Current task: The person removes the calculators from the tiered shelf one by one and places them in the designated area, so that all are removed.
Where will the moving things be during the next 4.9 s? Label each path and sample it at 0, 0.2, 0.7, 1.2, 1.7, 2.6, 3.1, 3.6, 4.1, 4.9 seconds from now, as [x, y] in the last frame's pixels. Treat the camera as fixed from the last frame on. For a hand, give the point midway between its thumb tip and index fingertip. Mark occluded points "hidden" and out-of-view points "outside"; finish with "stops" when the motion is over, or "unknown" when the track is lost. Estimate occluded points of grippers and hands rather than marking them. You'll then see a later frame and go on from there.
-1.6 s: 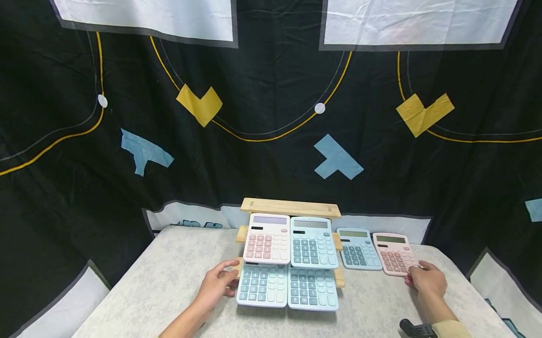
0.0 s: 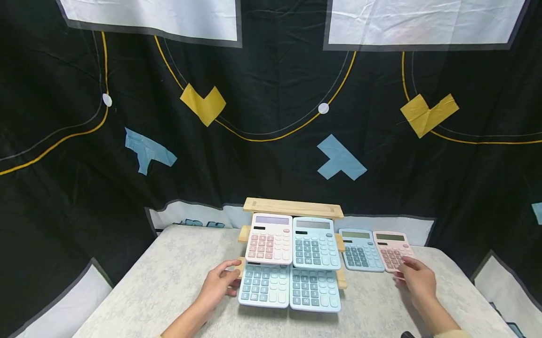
right hand: [396, 261] [391, 260] [375, 256] [362, 254] [352, 254] [335, 253] [331, 253] [331, 254] [330, 255] [338, 258]

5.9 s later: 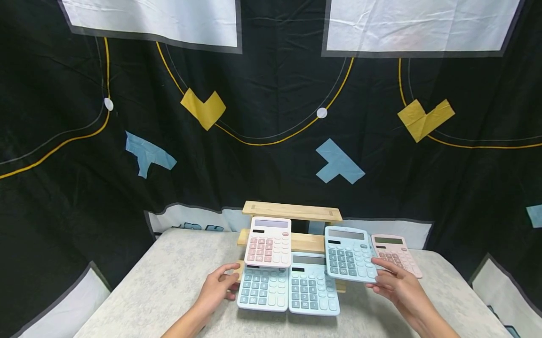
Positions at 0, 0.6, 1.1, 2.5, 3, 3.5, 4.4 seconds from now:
light blue calculator: [350, 253] [369, 258] [384, 263] [417, 285] [421, 293] [419, 292] [419, 288]
right hand: [366, 267] [385, 272] [401, 275] [433, 301] [439, 309] [440, 307] [439, 301]

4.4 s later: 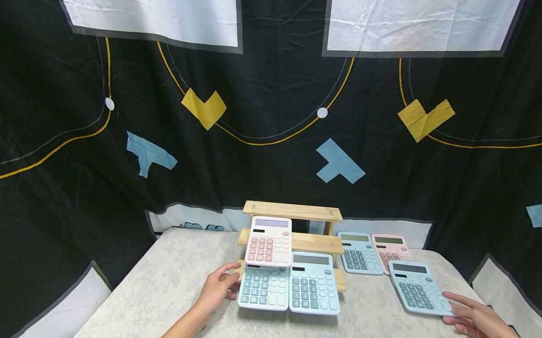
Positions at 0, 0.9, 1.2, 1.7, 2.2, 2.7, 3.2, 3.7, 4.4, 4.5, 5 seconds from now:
right hand: [439, 300] [441, 302] [441, 295] [421, 278] [394, 266] [365, 256] [337, 249] [308, 245] [291, 244] [289, 245] [282, 248]

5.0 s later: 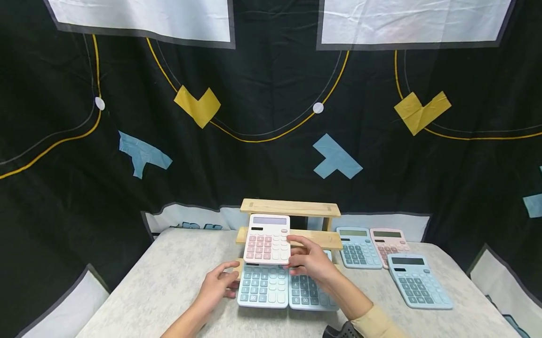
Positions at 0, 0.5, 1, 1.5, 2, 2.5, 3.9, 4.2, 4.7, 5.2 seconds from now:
pink calculator with purple display: [268, 239] [268, 239] [268, 239] [268, 239] [272, 237] [280, 238] [323, 242] [333, 244] [348, 250] [361, 252]
right hand: [280, 246] [279, 247] [279, 247] [280, 248] [284, 247] [292, 248] [338, 252] [349, 254] [364, 260] [377, 263]

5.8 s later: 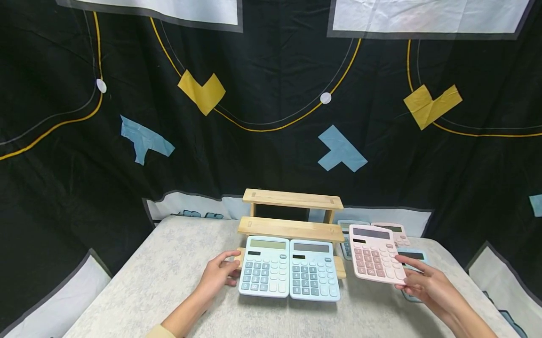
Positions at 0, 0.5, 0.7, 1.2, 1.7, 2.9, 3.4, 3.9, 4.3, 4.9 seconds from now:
light blue calculator: [414, 263] [414, 263] [414, 263] [414, 263] [414, 263] [414, 263] [414, 263] [414, 263] [414, 263] [418, 276]
pink calculator with purple display: [376, 253] [378, 266] [378, 271] [376, 275] stops
right hand: [389, 267] [393, 278] [394, 281] [393, 284] [395, 285] [388, 290] [388, 290] [395, 288] [422, 286] [430, 291]

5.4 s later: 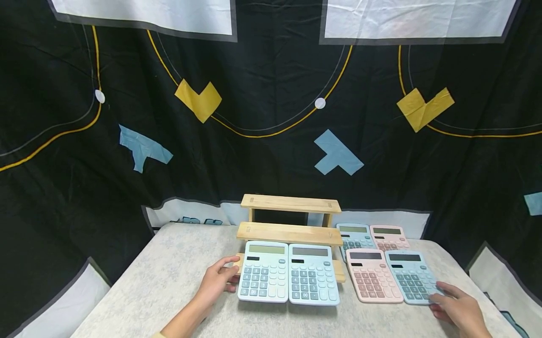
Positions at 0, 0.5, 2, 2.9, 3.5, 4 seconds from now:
right hand: [430, 293] [427, 288] [367, 276] [344, 276] [331, 279] [327, 285]

